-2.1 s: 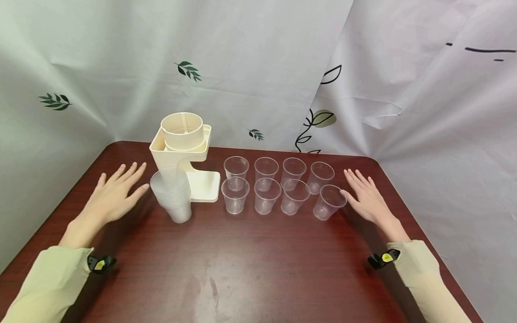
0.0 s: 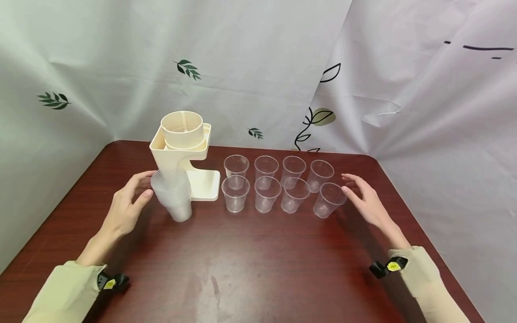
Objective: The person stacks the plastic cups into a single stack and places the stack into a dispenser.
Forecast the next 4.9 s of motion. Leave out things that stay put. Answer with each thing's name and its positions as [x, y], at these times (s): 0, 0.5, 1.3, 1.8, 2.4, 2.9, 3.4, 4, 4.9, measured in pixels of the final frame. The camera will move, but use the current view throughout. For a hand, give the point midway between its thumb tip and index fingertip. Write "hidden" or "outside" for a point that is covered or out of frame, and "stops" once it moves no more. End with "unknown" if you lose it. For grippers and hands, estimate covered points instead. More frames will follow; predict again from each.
clear plastic cup: [329, 199] [329, 199] [330, 200] [329, 200] [329, 200] [331, 198] [334, 195] [336, 185] [326, 174]
left hand: [146, 181] [158, 187] [165, 190] stops
right hand: [342, 182] [338, 188] [330, 196] [328, 197] [327, 197] [329, 194] [332, 189] [334, 180] [322, 167]

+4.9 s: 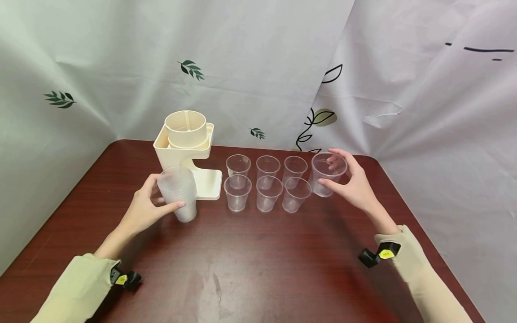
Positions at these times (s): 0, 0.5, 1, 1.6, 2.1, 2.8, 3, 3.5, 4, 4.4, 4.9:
clear plastic cup: [327, 173] [317, 168] [303, 159] [286, 151] [275, 149] [253, 152] [245, 155] [225, 155] [207, 154] [198, 152] [186, 152]
right hand: [324, 166] [313, 160] [299, 152] [280, 143] [269, 141] [247, 145] [240, 147] [218, 149] [200, 147] [191, 143] [180, 144]

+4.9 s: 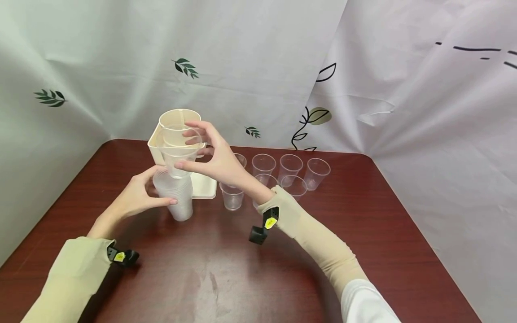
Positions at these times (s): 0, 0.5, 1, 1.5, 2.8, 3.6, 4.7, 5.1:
clear plastic cup: [181, 151] [174, 158] [172, 166] [171, 172] [171, 183] stops
right hand: [175, 143] [168, 150] [166, 155] [166, 161] [167, 173] [169, 173] [172, 174] [181, 176]

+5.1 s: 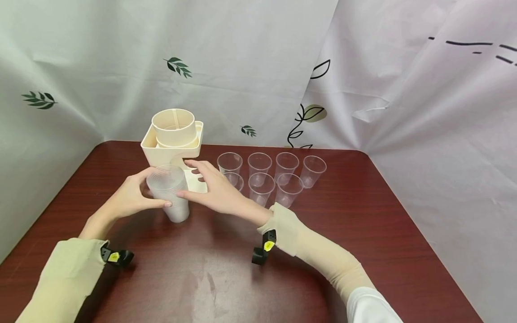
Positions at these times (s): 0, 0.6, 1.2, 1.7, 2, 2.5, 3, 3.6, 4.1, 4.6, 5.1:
right hand: [175, 177] [203, 175] [244, 170] [272, 156] [287, 154] [305, 154] [319, 159] [320, 164] [317, 165] [315, 166] [312, 168]

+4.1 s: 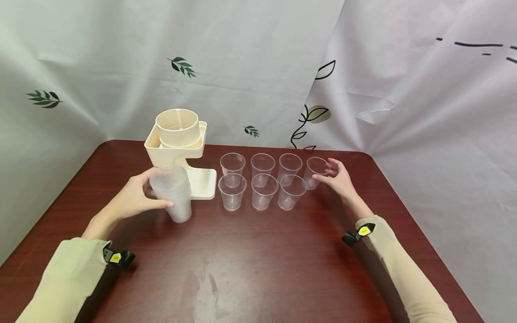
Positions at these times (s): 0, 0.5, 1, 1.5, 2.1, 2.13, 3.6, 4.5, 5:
clear plastic cup: [315, 172] [315, 173] [315, 172] [315, 172] [315, 171] [315, 171] [323, 161] [320, 154] [313, 155]
right hand: [320, 167] [318, 168] [316, 169] [315, 170] [316, 168] [316, 168] [322, 155] [320, 147] [313, 148]

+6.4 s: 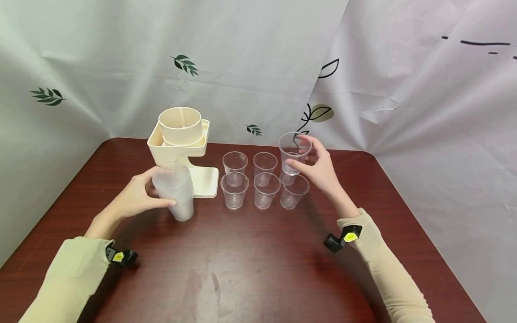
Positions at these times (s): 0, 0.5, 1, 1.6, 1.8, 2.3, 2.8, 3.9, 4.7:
clear plastic cup: [294, 153] [284, 153] [274, 153] [261, 152] [257, 153] [245, 152] [234, 151] [213, 145] [194, 147]
right hand: [291, 148] [282, 150] [271, 149] [257, 148] [253, 148] [240, 149] [230, 147] [207, 140] [188, 140]

